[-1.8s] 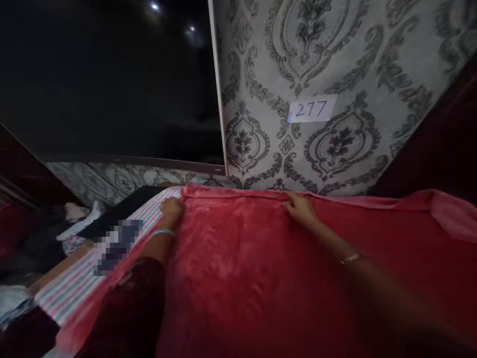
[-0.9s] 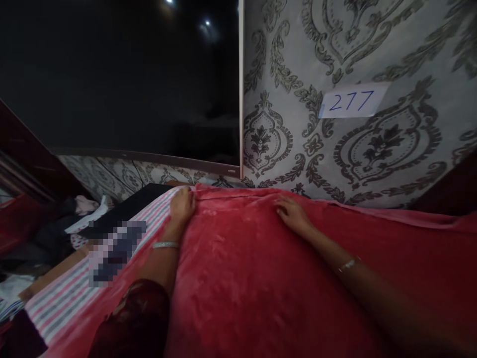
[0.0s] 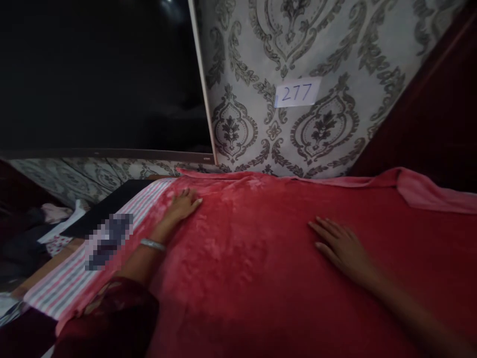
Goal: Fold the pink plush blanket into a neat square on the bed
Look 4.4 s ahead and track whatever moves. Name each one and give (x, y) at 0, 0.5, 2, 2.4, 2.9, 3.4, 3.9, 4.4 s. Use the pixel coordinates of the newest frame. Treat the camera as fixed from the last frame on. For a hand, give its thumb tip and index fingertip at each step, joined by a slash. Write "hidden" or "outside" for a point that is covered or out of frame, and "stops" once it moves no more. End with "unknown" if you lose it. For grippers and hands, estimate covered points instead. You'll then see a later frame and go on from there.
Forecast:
pink plush blanket: (287, 259) (287, 259) hidden hidden (303, 235) (303, 237) (288, 255) (288, 255)
left hand: (197, 200)/(194, 191) (242, 203)/(239, 195) (284, 221)/(274, 205) (283, 222)/(274, 207) (278, 222)/(271, 208) (282, 223)/(274, 208) (290, 221)/(284, 206) (252, 227)/(247, 212)
right hand: (313, 241)/(306, 225) (320, 236)/(315, 221) unknown

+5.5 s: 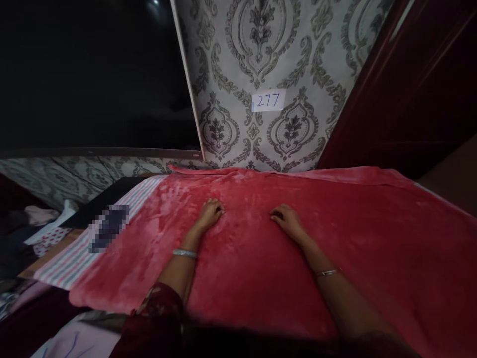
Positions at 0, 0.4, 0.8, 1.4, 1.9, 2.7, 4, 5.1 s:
pink plush blanket: (272, 244) (277, 242) (272, 242) (276, 242) (275, 242) (277, 235) (267, 241) (262, 228)
left hand: (222, 211)/(223, 213) (220, 205)/(222, 208) (219, 202)/(221, 206) (218, 201)/(220, 206) (218, 201)/(221, 205) (192, 209)/(198, 206) (186, 209)/(190, 213) (251, 199)/(250, 201)
right hand: (273, 216)/(270, 216) (275, 210)/(272, 214) (276, 209)/(273, 212) (274, 209)/(271, 213) (266, 211)/(263, 214) (269, 214)/(267, 216) (268, 212)/(265, 216) (358, 215)/(348, 204)

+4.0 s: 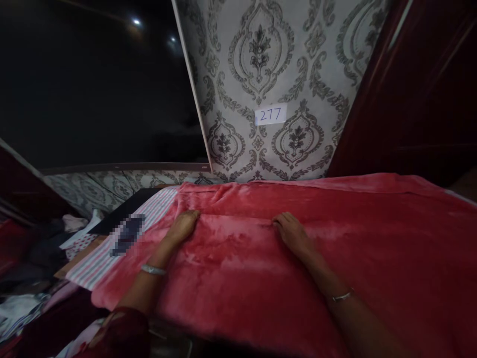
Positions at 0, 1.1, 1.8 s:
pink plush blanket: (279, 254) (286, 238) (287, 232)
left hand: (196, 218)/(199, 222) (256, 208)/(257, 210) (252, 207)/(252, 207)
right hand: (275, 222)/(272, 226) (377, 227)/(365, 214) (363, 226)/(358, 222)

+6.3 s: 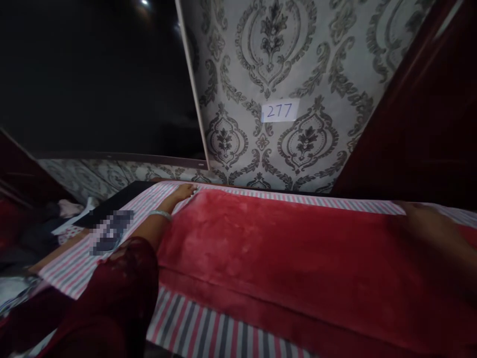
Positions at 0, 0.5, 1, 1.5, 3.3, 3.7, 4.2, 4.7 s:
pink plush blanket: hidden (296, 257) (313, 269) (322, 281) (300, 266) (304, 266) (299, 263) (288, 263)
right hand: (395, 212)/(390, 203) (248, 204)/(243, 194) (261, 215)/(255, 210) (264, 223)/(257, 217) (264, 221)/(259, 212) (264, 223)/(260, 216) (264, 224)/(260, 219) (237, 251)/(232, 241)

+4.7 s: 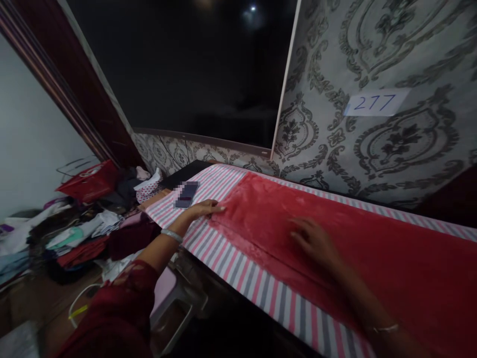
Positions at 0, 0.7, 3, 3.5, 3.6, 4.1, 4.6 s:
pink plush blanket: (350, 259) (373, 277) (373, 279) (359, 273) (356, 270) (305, 236) (278, 229)
right hand: (295, 232)/(289, 223) (298, 264)/(280, 253) (380, 339)/(366, 320) (366, 289)/(353, 270) (329, 236)/(318, 227) (247, 185)/(251, 188) (233, 177)/(235, 179)

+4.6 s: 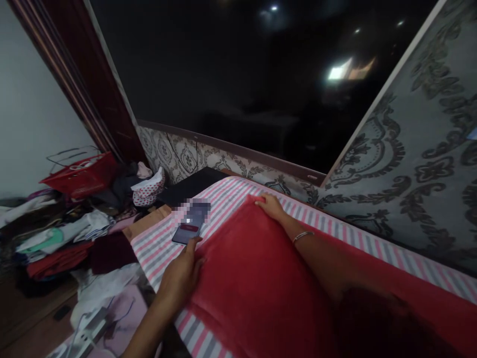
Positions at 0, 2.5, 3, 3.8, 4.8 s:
pink plush blanket: (343, 313) outside outside outside (336, 325)
right hand: (257, 198)/(258, 200) outside outside outside (269, 209)/(273, 214)

